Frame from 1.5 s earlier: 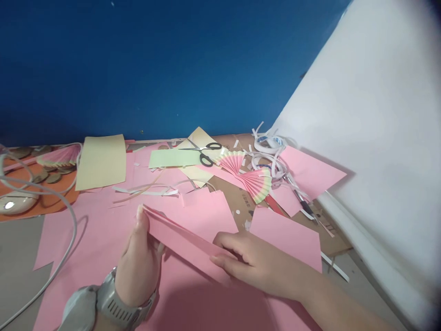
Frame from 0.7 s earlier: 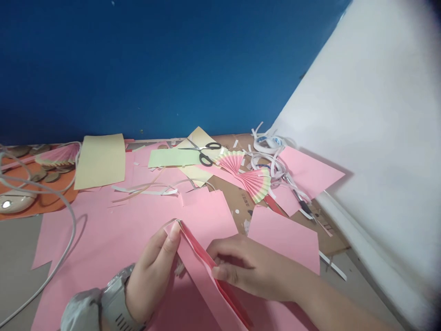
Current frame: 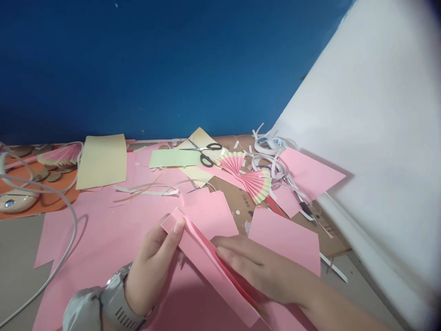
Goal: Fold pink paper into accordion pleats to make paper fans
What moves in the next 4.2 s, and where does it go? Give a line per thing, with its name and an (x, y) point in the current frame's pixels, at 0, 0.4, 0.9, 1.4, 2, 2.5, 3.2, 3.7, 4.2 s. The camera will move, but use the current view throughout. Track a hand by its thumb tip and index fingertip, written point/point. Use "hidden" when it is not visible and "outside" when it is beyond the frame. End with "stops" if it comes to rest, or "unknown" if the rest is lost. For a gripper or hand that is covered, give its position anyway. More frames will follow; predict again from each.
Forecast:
creased pink paper sheet: (210, 267) (217, 255) (215, 260) (221, 241) (218, 266) (212, 267) (208, 282) (211, 267) (218, 253)
left hand: (183, 221)/(187, 245) (200, 240)/(189, 241) (205, 242)/(205, 257) (197, 230)/(202, 242) (191, 232)/(195, 258) (199, 242)/(204, 227) (208, 249)/(215, 249) (206, 239)/(213, 233) (154, 213)/(199, 214)
right hand: (218, 245)/(207, 268) (220, 242)/(221, 252) (220, 233)/(235, 247) (230, 214)/(242, 229) (223, 230)/(244, 246) (217, 246)/(233, 252) (213, 247)/(226, 259) (215, 239)/(235, 250) (227, 222)/(230, 242)

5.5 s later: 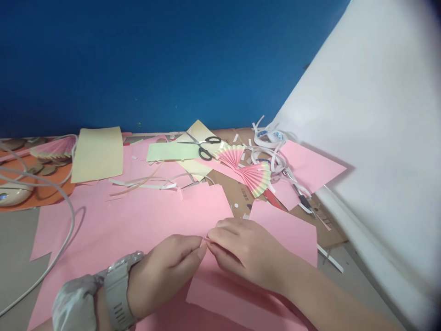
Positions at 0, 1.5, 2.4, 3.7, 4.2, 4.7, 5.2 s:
creased pink paper sheet: (238, 290) (227, 272) (237, 288) (232, 280) (228, 264) (223, 255) (213, 264)
right hand: (213, 244)/(213, 249) (223, 239)/(198, 218) (215, 245)/(237, 256) (215, 237)/(233, 255) (222, 228)/(235, 250) (227, 223)/(238, 244) (224, 232)/(241, 246)

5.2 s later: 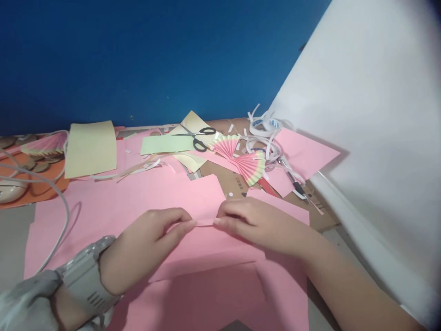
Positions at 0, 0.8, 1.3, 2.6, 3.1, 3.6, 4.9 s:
creased pink paper sheet: (207, 248) (198, 269) (200, 270) (195, 281) (195, 280) (196, 280) (212, 280)
left hand: (197, 222)/(190, 240) (204, 232)/(208, 251) unknown
right hand: (217, 218)/(234, 232) (221, 226)/(220, 231) (220, 205)/(240, 221) (214, 231)/(235, 242) (216, 236)/(237, 242) (215, 233)/(234, 241) (215, 237)/(235, 249)

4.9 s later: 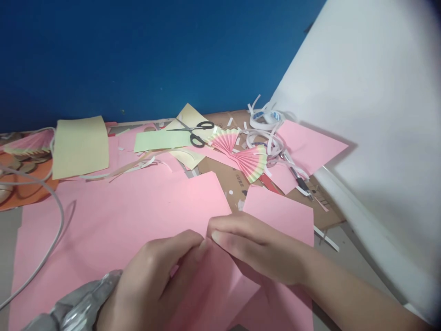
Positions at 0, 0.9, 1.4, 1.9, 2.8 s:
creased pink paper sheet: (210, 290) (200, 283) (201, 276) (193, 274) (190, 280)
right hand: (214, 240)/(235, 254) (210, 216)/(234, 230) (213, 216)/(233, 230) (214, 211)/(235, 225) (212, 225)/(232, 233)

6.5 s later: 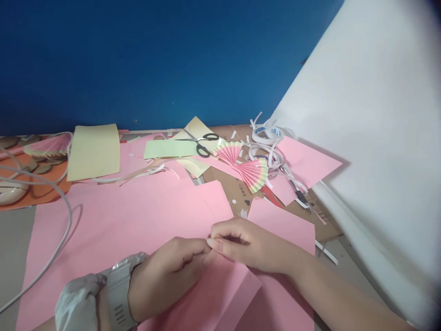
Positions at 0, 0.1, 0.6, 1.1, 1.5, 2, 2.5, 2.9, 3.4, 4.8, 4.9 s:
creased pink paper sheet: (210, 294) (210, 293) (208, 292) (206, 293) (212, 283) (212, 282) (207, 283) (206, 286) (209, 290) (218, 281) (218, 281)
left hand: (210, 252)/(197, 271) (210, 249)/(194, 269) (209, 245)/(194, 265) (210, 249)/(195, 267) (212, 246)/(199, 265) (211, 242)/(195, 261) (209, 238)/(192, 258) (210, 240)/(194, 262) (209, 246)/(195, 268) (212, 249)/(202, 270) (212, 250)/(203, 270)
right hand: (211, 245)/(234, 251) (212, 238)/(237, 244) (215, 233)/(237, 242) (215, 238)/(234, 246) (223, 230)/(243, 237) (227, 228)/(245, 237) (225, 229)/(242, 238) (223, 230)/(238, 241) (223, 235)/(235, 246) (230, 241)/(255, 245) (230, 241)/(255, 245)

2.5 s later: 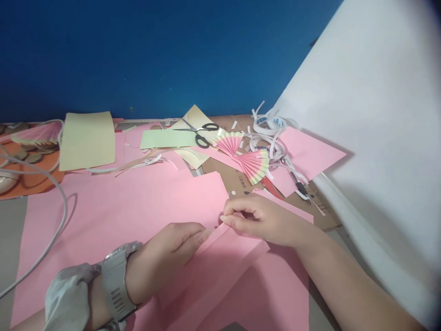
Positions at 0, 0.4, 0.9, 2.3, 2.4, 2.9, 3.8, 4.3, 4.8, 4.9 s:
creased pink paper sheet: (205, 271) (204, 274) (207, 279) (216, 270) (216, 270) (211, 281) (229, 278) (228, 268) stops
left hand: (208, 228)/(190, 248) (208, 230)/(192, 252) (207, 236)/(193, 257) (211, 239)/(200, 259) (210, 240)/(201, 259) (210, 251)/(208, 270) (208, 234)/(200, 254) (200, 216)/(192, 239) (200, 217)/(193, 235) (201, 218)/(198, 234)
right hand: (224, 219)/(241, 228) (222, 220)/(236, 231) (222, 225)/(234, 236) (229, 231)/(254, 235) (229, 231)/(254, 235) (229, 248)/(243, 260) (218, 244)/(233, 256) (213, 233)/(235, 244) (213, 231)/(232, 244) (211, 231)/(222, 244)

